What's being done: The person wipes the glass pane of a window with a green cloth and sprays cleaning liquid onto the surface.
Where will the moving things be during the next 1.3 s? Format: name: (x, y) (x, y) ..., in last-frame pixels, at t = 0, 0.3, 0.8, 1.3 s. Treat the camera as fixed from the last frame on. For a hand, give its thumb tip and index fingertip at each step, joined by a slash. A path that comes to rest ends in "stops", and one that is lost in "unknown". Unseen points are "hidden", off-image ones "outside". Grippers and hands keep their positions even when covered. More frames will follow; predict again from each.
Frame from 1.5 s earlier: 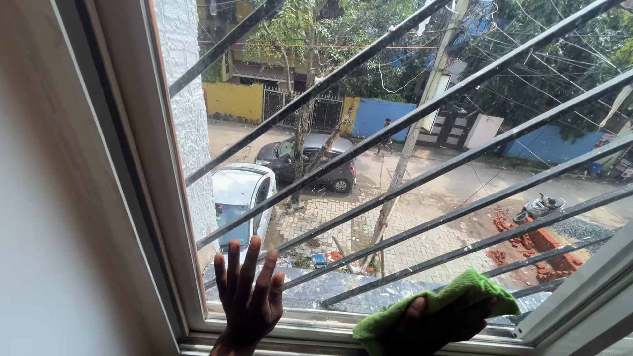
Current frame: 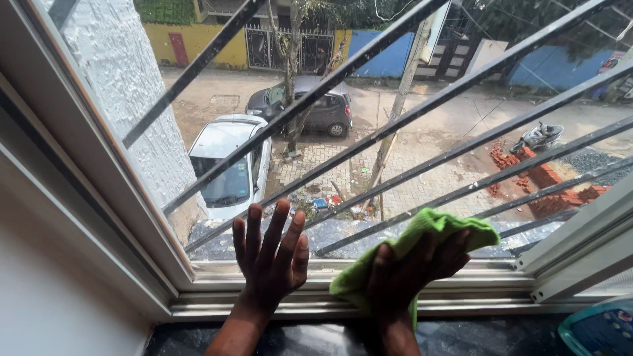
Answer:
green cloth: (415, 255) (379, 251) (437, 255) (417, 252)
right hand: (382, 248)/(437, 229) (338, 252)/(372, 224) (405, 244)/(467, 237) (376, 245)/(430, 223)

